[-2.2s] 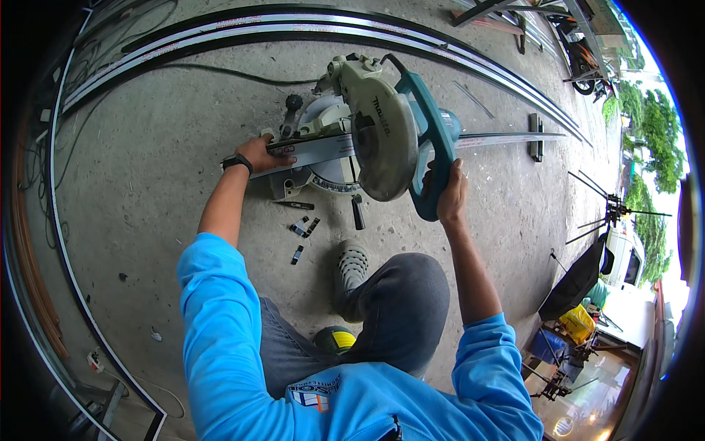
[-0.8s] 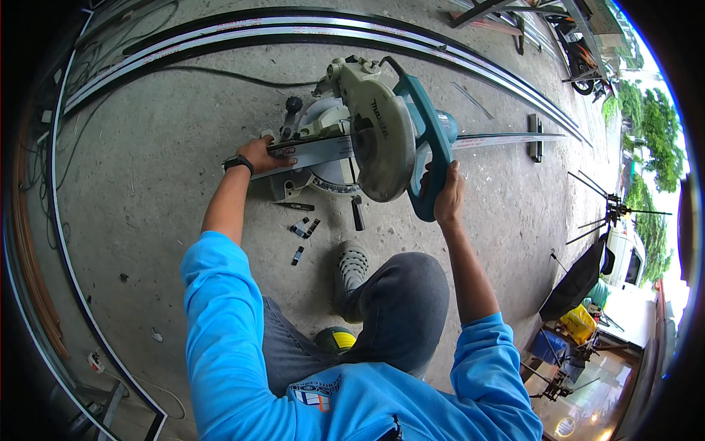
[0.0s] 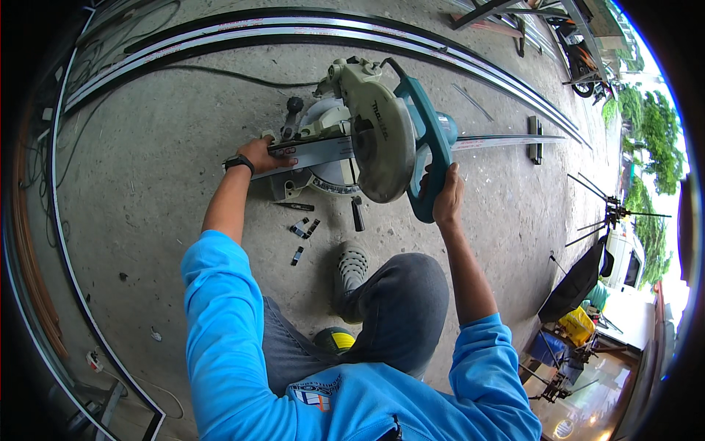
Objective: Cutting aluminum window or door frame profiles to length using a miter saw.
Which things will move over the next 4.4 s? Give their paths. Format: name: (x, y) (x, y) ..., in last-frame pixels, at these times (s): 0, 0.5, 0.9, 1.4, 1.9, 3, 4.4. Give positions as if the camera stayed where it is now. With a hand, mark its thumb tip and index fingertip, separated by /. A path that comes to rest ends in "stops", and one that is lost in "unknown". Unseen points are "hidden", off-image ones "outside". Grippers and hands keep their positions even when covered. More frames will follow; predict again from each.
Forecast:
short black and silver aluminum profile: (303, 153) (303, 153) (303, 153) (304, 153) (305, 152) (199, 168) (329, 230)
Makita miter saw head with teal handle: (397, 138) (396, 138) (396, 138) (395, 139) (396, 139) (407, 139) (427, 106)
right hand: (460, 164)/(428, 171) (458, 166)/(427, 172) (458, 166)/(427, 172) (457, 167)/(425, 173) (456, 167)/(425, 173) (388, 189)/(448, 142) (408, 118)/(451, 54)

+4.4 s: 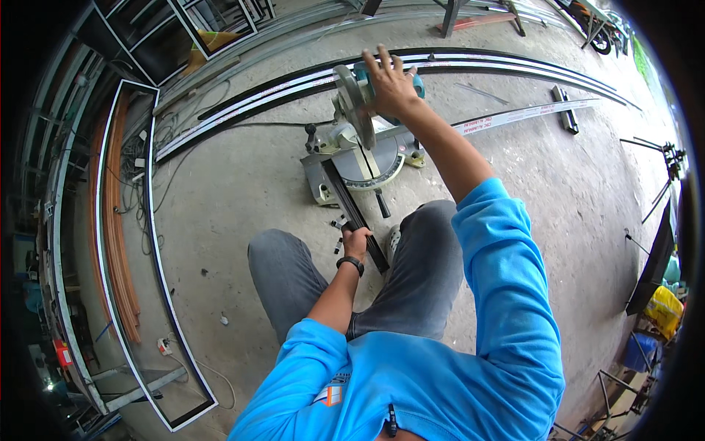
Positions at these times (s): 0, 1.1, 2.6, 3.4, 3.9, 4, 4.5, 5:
short black and silver aluminum profile: (355, 216) (390, 216) (391, 212) (391, 212) (389, 211) (390, 212) (389, 212) (383, 216)
left hand: (365, 229)/(360, 225) (398, 218)/(392, 217) (399, 213)/(394, 209) (398, 213)/(395, 210) (399, 212)/(392, 211) (398, 212)/(393, 210) (398, 212)/(392, 210) (387, 217)/(389, 220)
right hand: (361, 108)/(363, 54) (351, 97)/(371, 55) (355, 108)/(375, 68) (359, 115)/(379, 75) (359, 118)/(380, 77) (360, 117)/(380, 77) (359, 116)/(379, 75) (352, 91)/(373, 53)

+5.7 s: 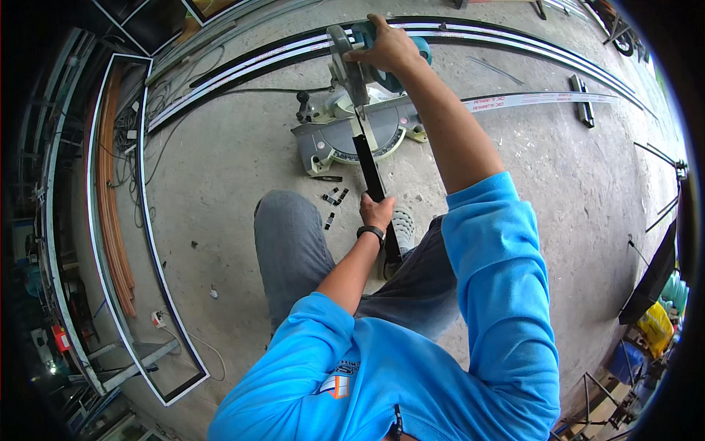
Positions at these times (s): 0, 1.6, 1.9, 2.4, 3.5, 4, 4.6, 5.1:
short black and silver aluminum profile: (377, 195) (383, 192) (384, 192) (385, 192) (384, 192) (373, 200) (206, 144) (268, 174)
Makita miter saw head with teal handle: (362, 57) (372, 74) (372, 74) (373, 75) (370, 76) (370, 65) stops
left hand: (390, 199)/(370, 194) (396, 194)/(377, 191) (397, 194)/(375, 190) (399, 193)/(375, 189) (400, 193)/(375, 188) (380, 191)/(372, 194) (219, 171)/(212, 158) (280, 173)/(281, 162)
right hand: (351, 59)/(379, 18) (361, 84)/(387, 43) (360, 87)/(387, 45) (362, 88)/(389, 47) (362, 91)/(388, 48) (356, 68)/(383, 26) (360, 61)/(387, 20) (357, 60)/(384, 18)

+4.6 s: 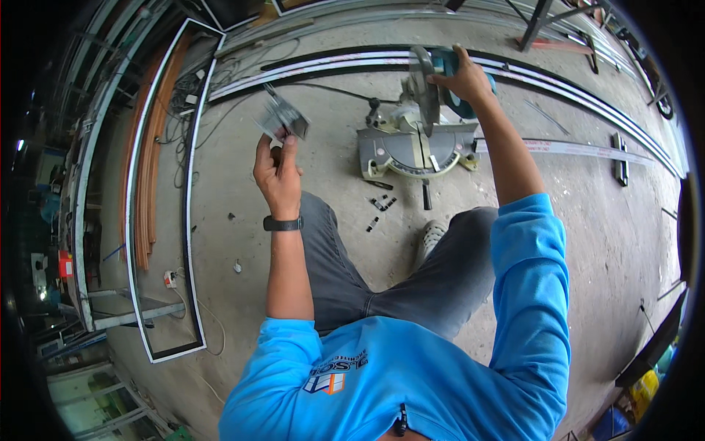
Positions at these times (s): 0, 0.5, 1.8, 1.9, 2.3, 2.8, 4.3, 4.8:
short black and silver aluminum profile: (282, 117) (330, 161) (427, 200) (428, 200) (431, 199) (431, 200) (431, 199) (419, 202)
left hand: (290, 144)/(283, 132) (342, 163)/(343, 154) (434, 191)/(433, 194) (436, 191)/(435, 194) (439, 190)/(437, 192) (439, 191)/(439, 193) (438, 191)/(436, 194) (420, 196)/(418, 197)
right hand: (429, 80)/(456, 48) (426, 78)/(454, 45) (428, 73)/(453, 40) (429, 73)/(453, 41) (425, 81)/(451, 50) (423, 85)/(451, 53) (424, 95)/(451, 63) (429, 71)/(451, 42)

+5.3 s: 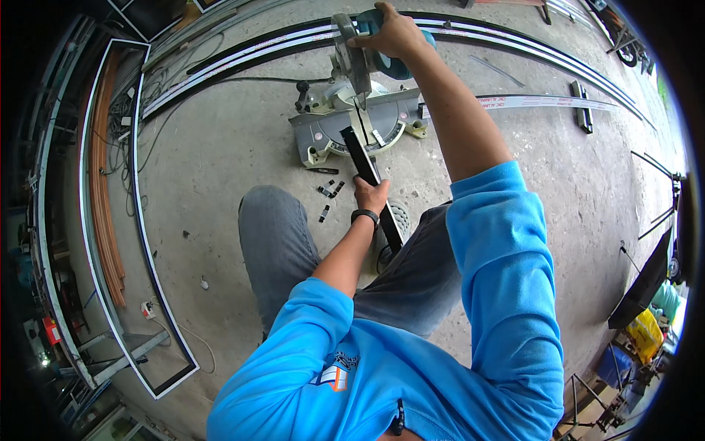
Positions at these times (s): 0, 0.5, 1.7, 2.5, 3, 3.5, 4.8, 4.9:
short black and silver aluminum profile: (371, 184) (380, 183) (379, 183) (380, 186) (381, 186) (381, 185) (354, 161) (355, 162)
Makita miter saw head with teal handle: (369, 46) (369, 51) (372, 66) (372, 71) (371, 72) (372, 72) (370, 46) (372, 46)
left hand: (385, 180)/(367, 180) (394, 180)/(370, 177) (393, 179)/(368, 177) (394, 180)/(367, 179) (397, 178)/(369, 179) (397, 178)/(369, 180) (369, 182)/(354, 172) (369, 180)/(354, 170)
right hand: (358, 42)/(385, 4) (360, 45)/(382, 13) (361, 75)/(389, 36) (362, 86)/(392, 45) (363, 88)/(393, 48) (364, 89)/(393, 49) (354, 46)/outside (356, 46)/outside

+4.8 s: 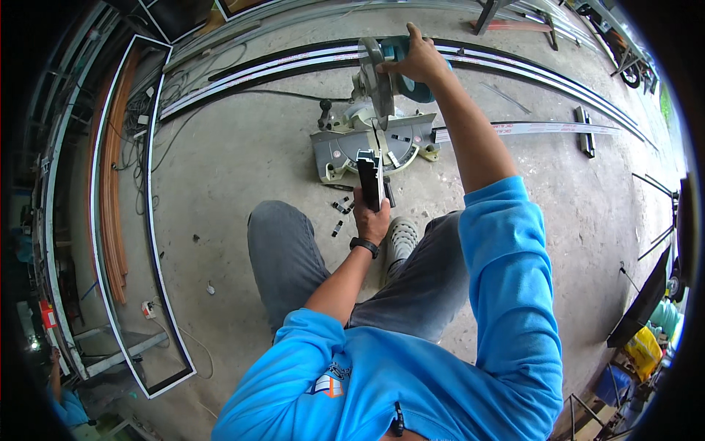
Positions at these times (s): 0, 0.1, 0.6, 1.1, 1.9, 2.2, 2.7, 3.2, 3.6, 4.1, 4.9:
short black and silver aluminum profile: (371, 180) (373, 180) (362, 182) (256, 175) (242, 196) (293, 183) (257, 212) (162, 218) (111, 236) (82, 255) (55, 205)
left hand: (385, 200)/(371, 190) (385, 198)/(372, 188) (377, 195)/(360, 185) (264, 164)/(258, 160) (242, 179)/(250, 174) (284, 166)/(293, 172) (234, 185)/(258, 196) unknown
right hand: (380, 70)/(413, 24) (381, 71)/(414, 25) (379, 75)/(412, 26) (439, 115)/(450, 115) (397, 212)/(399, 204) (366, 220)/(363, 219) (320, 213)/(322, 196) (151, 243)/(160, 205) (104, 263)/(105, 248) (77, 253)/(74, 246) (46, 225)/(52, 203)

